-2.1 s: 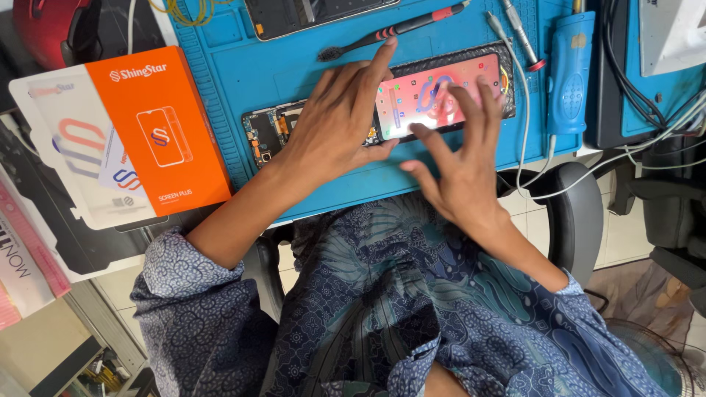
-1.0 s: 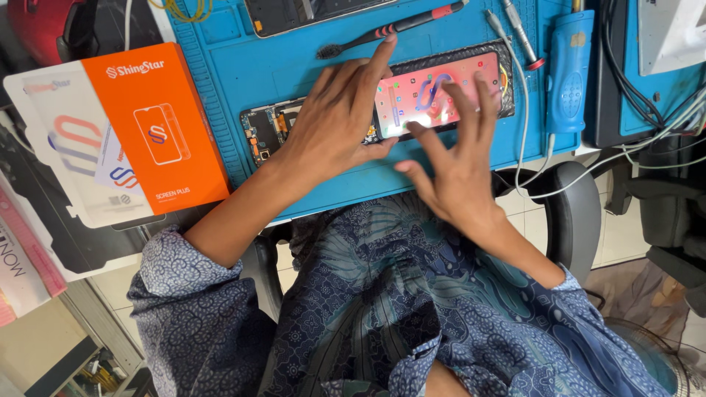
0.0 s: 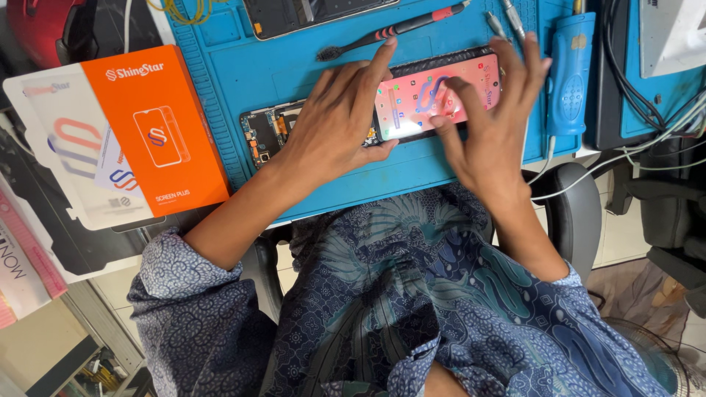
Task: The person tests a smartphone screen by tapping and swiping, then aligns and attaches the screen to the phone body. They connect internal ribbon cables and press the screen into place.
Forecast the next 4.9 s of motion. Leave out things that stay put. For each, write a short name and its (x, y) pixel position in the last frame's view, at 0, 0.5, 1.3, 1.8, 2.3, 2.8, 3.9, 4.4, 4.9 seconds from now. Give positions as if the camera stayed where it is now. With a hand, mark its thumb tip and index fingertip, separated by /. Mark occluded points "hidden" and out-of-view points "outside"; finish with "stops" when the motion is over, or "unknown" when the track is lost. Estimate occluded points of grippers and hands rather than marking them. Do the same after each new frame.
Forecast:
right hand: (427, 113)/(450, 80) (375, 136)/(389, 93) (392, 133)/(406, 93) (410, 168)/(421, 131) (418, 143)/(435, 104) (437, 117)/(455, 81) (474, 127)/(497, 104) (472, 110)/(500, 83) (450, 106)/(472, 76)

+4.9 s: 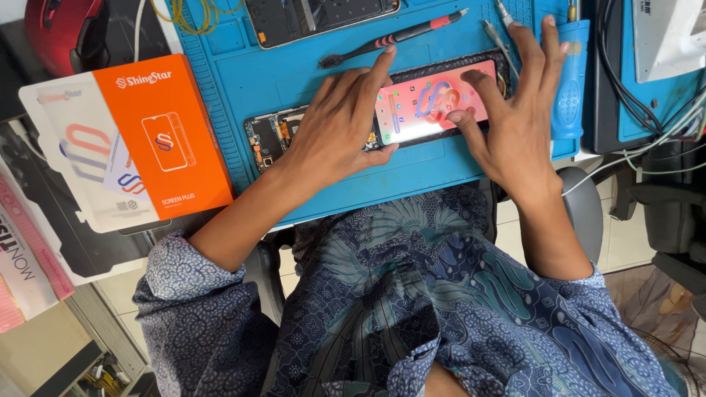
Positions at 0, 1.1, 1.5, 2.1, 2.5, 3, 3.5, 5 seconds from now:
right hand: (446, 109)/(467, 80) (453, 112)/(472, 84) (450, 111)/(471, 84) (525, 85)/(530, 69) (528, 116)/(511, 107) (527, 117)/(505, 107) (474, 139)/(457, 125) (486, 110)/(470, 91)

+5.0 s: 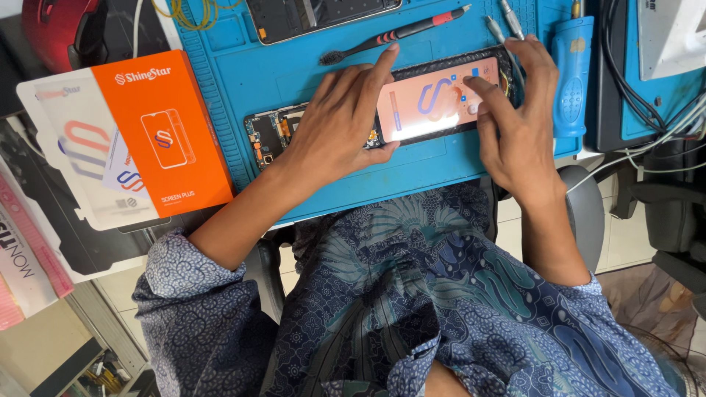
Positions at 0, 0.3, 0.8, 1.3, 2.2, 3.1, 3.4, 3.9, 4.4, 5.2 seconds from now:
left hand: (394, 151)/(387, 50) (392, 148)/(394, 58) (410, 180)/(409, 113) (425, 187)/(420, 143) (425, 180)/(421, 129) (427, 181)/(426, 144) stops
right hand: (487, 106)/(471, 87) (489, 103)/(476, 85) (483, 105)/(474, 88) (478, 101)/(474, 87) (481, 102)/(478, 87) (484, 100)/(478, 86) (484, 100)/(479, 86) (484, 100)/(480, 87) (481, 100)/(482, 85) (466, 109)/(480, 81)

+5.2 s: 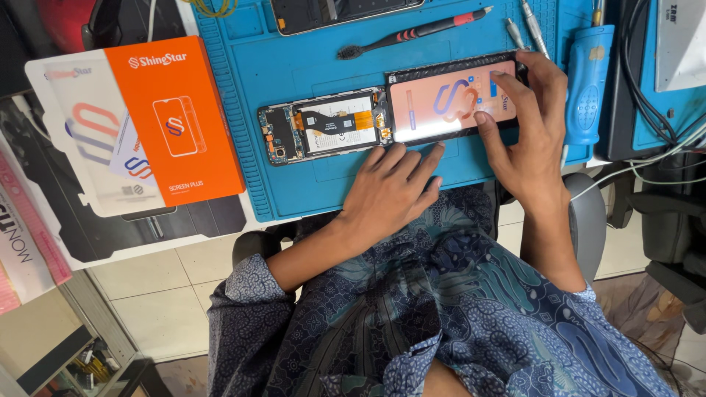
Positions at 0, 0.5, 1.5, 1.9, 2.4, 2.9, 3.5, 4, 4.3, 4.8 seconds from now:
right hand: (480, 110)/(496, 82) (483, 109)/(499, 81) (483, 106)/(497, 82) (483, 108)/(497, 86) (470, 119)/(489, 93) (466, 132)/(498, 91) (467, 138)/(498, 111) (465, 139)/(496, 110) (463, 135)/(494, 105) (466, 141)/(499, 106)

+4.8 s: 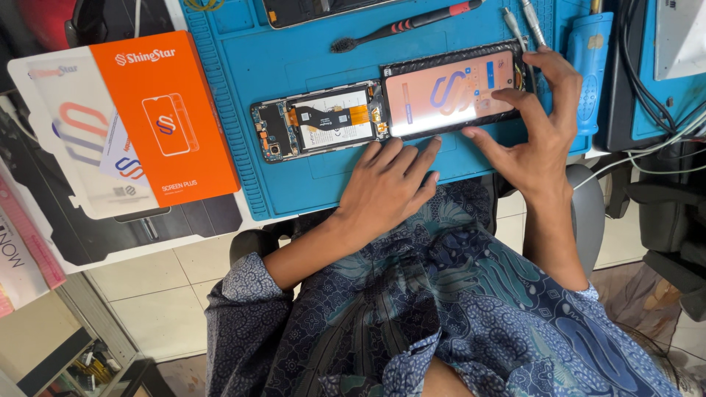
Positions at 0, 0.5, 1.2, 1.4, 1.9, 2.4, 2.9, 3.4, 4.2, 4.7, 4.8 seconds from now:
right hand: (465, 134)/(498, 97) (459, 136)/(489, 110) (469, 130)/(498, 108) (473, 128)/(503, 105) (491, 111)/(515, 89) (455, 138)/(479, 108) (469, 130)/(501, 105) (459, 134)/(486, 104) (468, 121)/(498, 97) (463, 118)/(491, 100) (463, 115)/(490, 98)

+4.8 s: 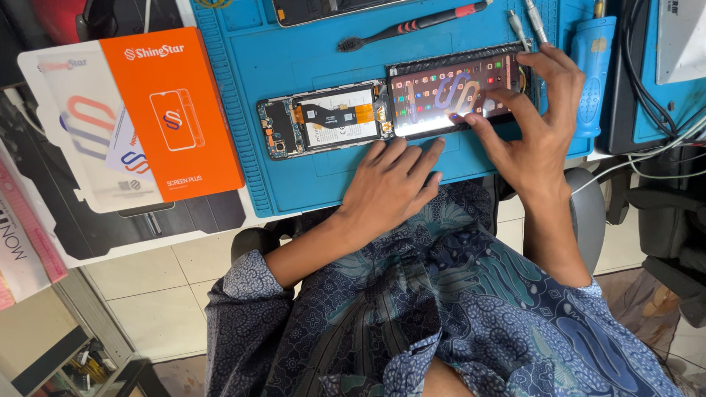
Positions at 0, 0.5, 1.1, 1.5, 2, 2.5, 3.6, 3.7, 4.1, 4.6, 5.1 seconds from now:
opened phone body with exposed battery: (324, 119) (324, 119) (324, 119) (320, 123) (315, 122) (312, 120) stops
left hand: (437, 177)/(439, 139) (436, 178)/(436, 141) (351, 165)/(333, 124) (298, 162)/(259, 64) (299, 156)/(266, 65) (302, 152)/(268, 63) (301, 152)/(272, 66) stops
right hand: (465, 116)/(492, 99) (453, 135)/(480, 100) (395, 140)/(392, 84) (354, 145)/(309, 70) (338, 145)/(283, 64) (339, 141)/(278, 63) (341, 136)/(278, 62) (341, 136)/(280, 63) (339, 137)/(280, 66) stops

